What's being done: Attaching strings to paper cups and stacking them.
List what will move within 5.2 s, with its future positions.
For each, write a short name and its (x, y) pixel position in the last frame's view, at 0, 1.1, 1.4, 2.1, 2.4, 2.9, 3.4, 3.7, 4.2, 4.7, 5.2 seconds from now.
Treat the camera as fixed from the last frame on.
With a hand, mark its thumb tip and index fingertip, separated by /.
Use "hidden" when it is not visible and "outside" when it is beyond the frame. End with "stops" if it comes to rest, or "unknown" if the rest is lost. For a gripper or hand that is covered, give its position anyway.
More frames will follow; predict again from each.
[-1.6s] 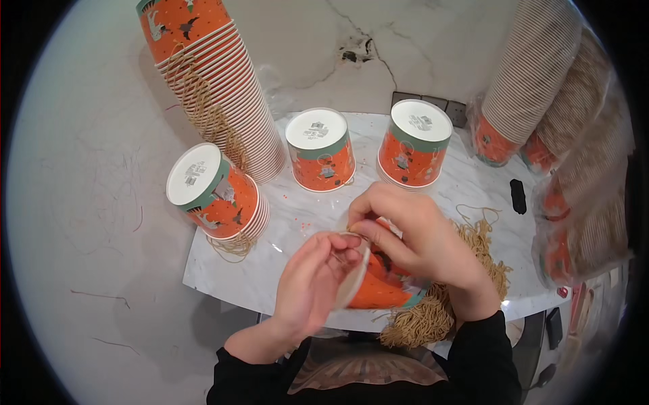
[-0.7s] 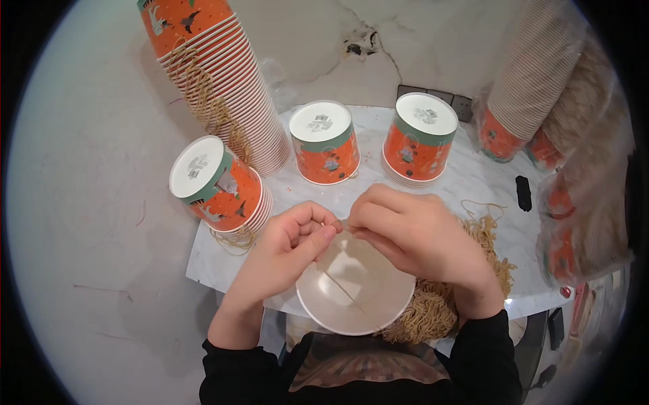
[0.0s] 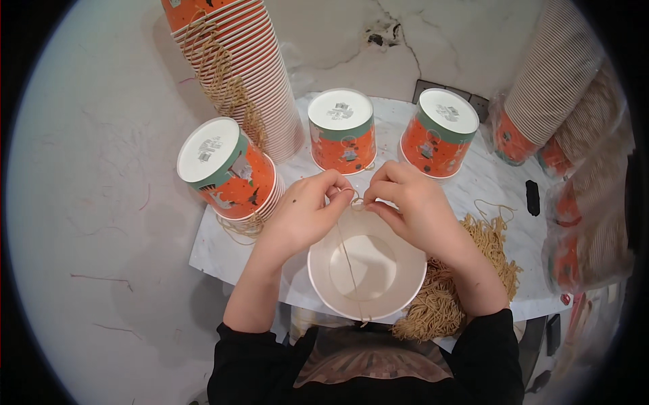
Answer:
tan string: (343, 243) (347, 241) (347, 241) (347, 238) (350, 239) (344, 240) (339, 240) (346, 242) (347, 244) (358, 245) (351, 245)
left hand: (348, 193)/(344, 197) (348, 203)/(349, 194) (349, 200)/(346, 194) (348, 199)/(345, 191) (350, 201)/(345, 192) (345, 199)/(344, 196) (346, 208)/(345, 203) (346, 203)/(342, 201) (343, 198)/(342, 198) (335, 196)/(335, 194) (344, 206)/(345, 192)
right hand: (375, 209)/(376, 203) (369, 194)/(371, 189) (366, 192)/(368, 189) (362, 188)/(366, 188) (364, 197)/(366, 190) (365, 193)/(365, 193) (360, 198)/(360, 203) (359, 201)/(362, 198) (361, 212)/(367, 204) stops

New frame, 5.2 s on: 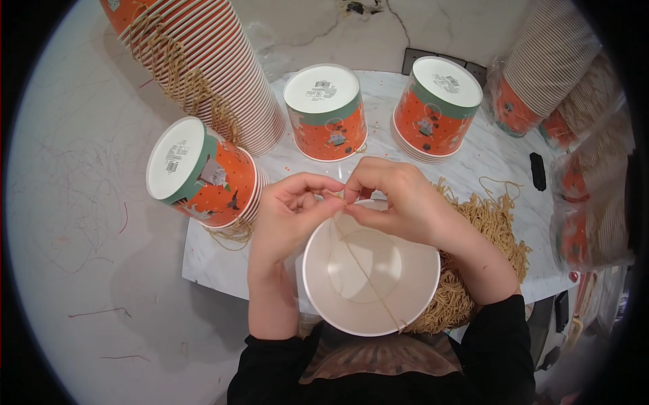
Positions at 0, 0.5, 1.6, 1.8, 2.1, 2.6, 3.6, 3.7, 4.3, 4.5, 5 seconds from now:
tan string: (349, 247) (342, 244) (337, 250) (350, 248) (353, 246) (359, 240) (356, 237) (355, 237) (330, 231) stops
left hand: (337, 202)/(336, 186) (328, 196)/(332, 185) (333, 201)/(339, 193) (337, 200)/(340, 191) (337, 200)/(337, 194) (332, 187)/(335, 187) (335, 185)/(323, 174) (333, 184)/(321, 174) (305, 172)/(299, 182) (304, 173)/(299, 182) (309, 171)/(306, 179)
right hand: (356, 208)/(361, 198) (358, 202)/(365, 191) (356, 219)/(364, 203) (357, 207)/(365, 202) (360, 199)/(363, 197) (365, 198)/(370, 196) (362, 193)/(360, 199) (363, 194)/(360, 200) (353, 191)/(348, 199) (353, 193)/(348, 200) (369, 204)/(358, 196)

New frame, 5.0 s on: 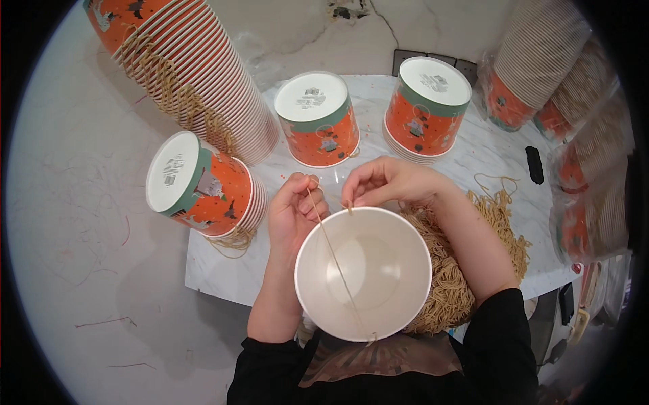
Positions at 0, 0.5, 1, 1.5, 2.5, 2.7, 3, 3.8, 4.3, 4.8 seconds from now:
orange paper cup with green band: (363, 274) (360, 279) (352, 131) (283, 116) outside (344, 0) (313, 65) (306, 125) (322, 123) (333, 115)
orange paper cup with green band: (428, 106) (428, 106) (428, 106) (428, 106) (428, 106) (428, 106) (428, 106) (428, 106) (435, 107) (450, 89)
left hand: (301, 178)/(299, 186) (314, 176)/(314, 175) (258, 176)/(297, 143) (229, 172)/(253, 139) (283, 155)/(283, 138) (308, 157)/(294, 137) (303, 157)/(290, 140) (298, 160)/(283, 145) (310, 163)/(275, 150) (301, 167)/(272, 157)
right hand: (362, 207)/(350, 201) (423, 243)/(401, 231) (390, 115)/(369, 115) (295, 176)/(335, 35) (356, 6)/outside (340, 34)/outside (308, 77)/(355, 21) (310, 148)/(331, 83) (426, 102)/(439, 88) (445, 81)/(456, 77)

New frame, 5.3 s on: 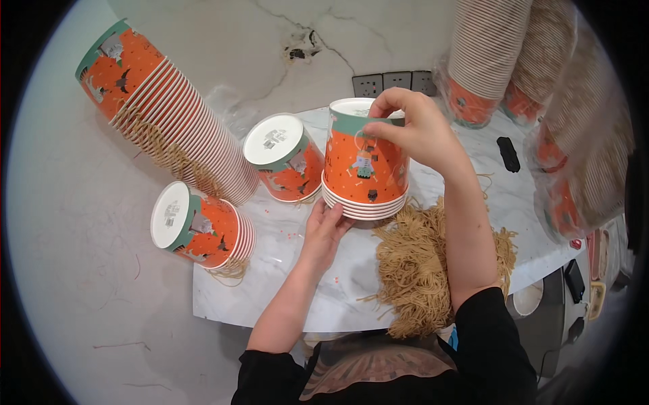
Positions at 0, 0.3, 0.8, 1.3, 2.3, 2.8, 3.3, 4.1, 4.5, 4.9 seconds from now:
orange paper cup with green band: (366, 154) (370, 158) (387, 132) (455, 70) (431, 113) (435, 108) stops
orange paper cup with green band: hidden hidden (370, 191) (378, 128) (351, 117) (368, 54) (368, 93) (361, 98) stops
orange paper cup with green band: hidden hidden (365, 216) (363, 196) (353, 182) (347, 156) (354, 165) (353, 158) (379, 139) (486, 56)
orange paper cup with green band: hidden hidden hidden hidden hidden hidden hidden hidden (370, 209) (362, 166)
left hand: (337, 203)/(337, 192) (332, 205)/(334, 188) (340, 210)/(338, 191) (337, 210)/(336, 193) (333, 200)/(332, 191) (333, 202)/(332, 192) (330, 214)/(336, 194) (335, 208)/(337, 194) (353, 212)/(353, 196) (339, 214)/(338, 194)
right hand: (369, 127)/(379, 118) (375, 131)/(383, 130) (422, 88)/(424, 87) (509, 60)/(508, 61) (430, 98)/(434, 89) (409, 76)/(429, 56) (393, 117)/(386, 102) (380, 154)/(372, 143) (425, 118)/(420, 107) (545, 98)/(544, 85)

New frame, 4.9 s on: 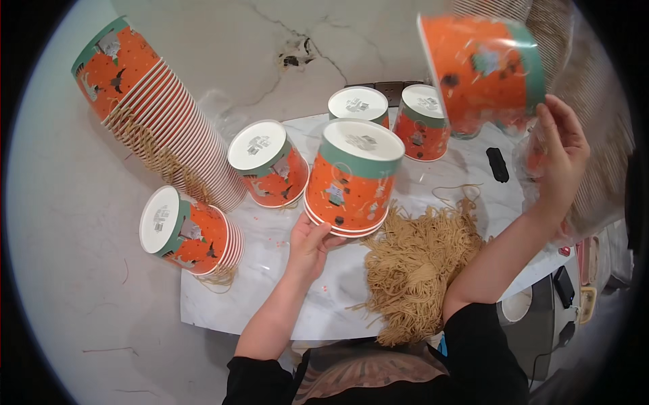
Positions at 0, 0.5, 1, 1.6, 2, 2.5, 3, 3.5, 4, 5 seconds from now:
orange paper cup with green band: (481, 69) (417, 154) (414, 172) stops
orange paper cup with green band: (353, 175) (344, 177) (341, 174) (397, 55) (422, 95) stops
orange paper cup with green band: (345, 234) (341, 230) (334, 234) (329, 172) (333, 175) (314, 181) (308, 200) (302, 220) (299, 210) (304, 207)
tan string: (456, 188) (456, 188) (456, 188) (456, 188) (456, 188) (456, 188) (460, 188) (462, 188) (472, 184) (347, 222)
left hand: (329, 222)/(328, 203) (310, 216)/(313, 197) (316, 224)/(311, 195) (310, 224)/(304, 196) (309, 220)/(306, 194) (284, 219)/(294, 196) (251, 222)/(277, 197) (250, 221)/(270, 199) (268, 226)/(256, 196) (284, 224)/(278, 201)
right hand: (538, 110)/(537, 98) (438, 144)/(435, 139) (369, 182)/(355, 135) (449, 95)/(467, 53) (439, 100)/(435, 68) (341, 199)/(327, 187) (424, 205)/(423, 200) (472, 182)/(468, 178) (489, 180)/(487, 174) (387, 194)/(384, 201)

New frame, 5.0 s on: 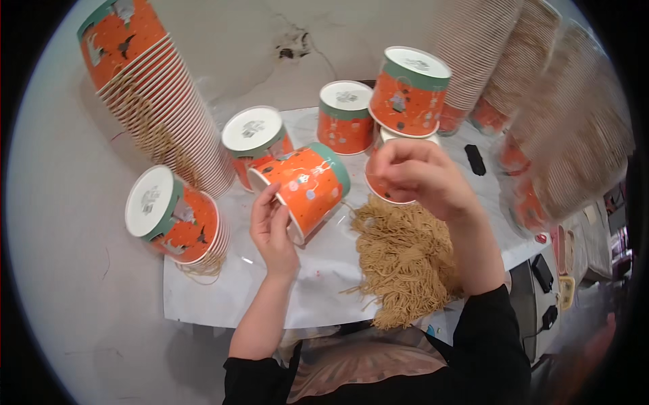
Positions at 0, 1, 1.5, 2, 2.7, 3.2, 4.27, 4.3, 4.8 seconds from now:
orange paper cup with green band: (302, 189) (298, 188) (307, 200) (303, 207) (303, 208) (267, 216) (300, 192) (301, 195) (311, 209)
tan string: (363, 192) (301, 201) (299, 178) (292, 193) (289, 199) (286, 215) (303, 207) (303, 210) (312, 209)
left hand: (281, 206)/(276, 183) (297, 211)/(299, 203) (285, 216)/(289, 197) (283, 208)/(292, 192) (294, 212)/(302, 204) (273, 242)/(270, 234) (311, 220)/(297, 208) (311, 220)/(298, 210) (297, 219)/(288, 213)
right hand: (394, 171)/(390, 178) (312, 203)/(310, 193) (310, 182)/(312, 175) (309, 198)/(309, 189) (312, 200)/(306, 192) (316, 200)/(311, 191) (312, 210)/(312, 204) stops

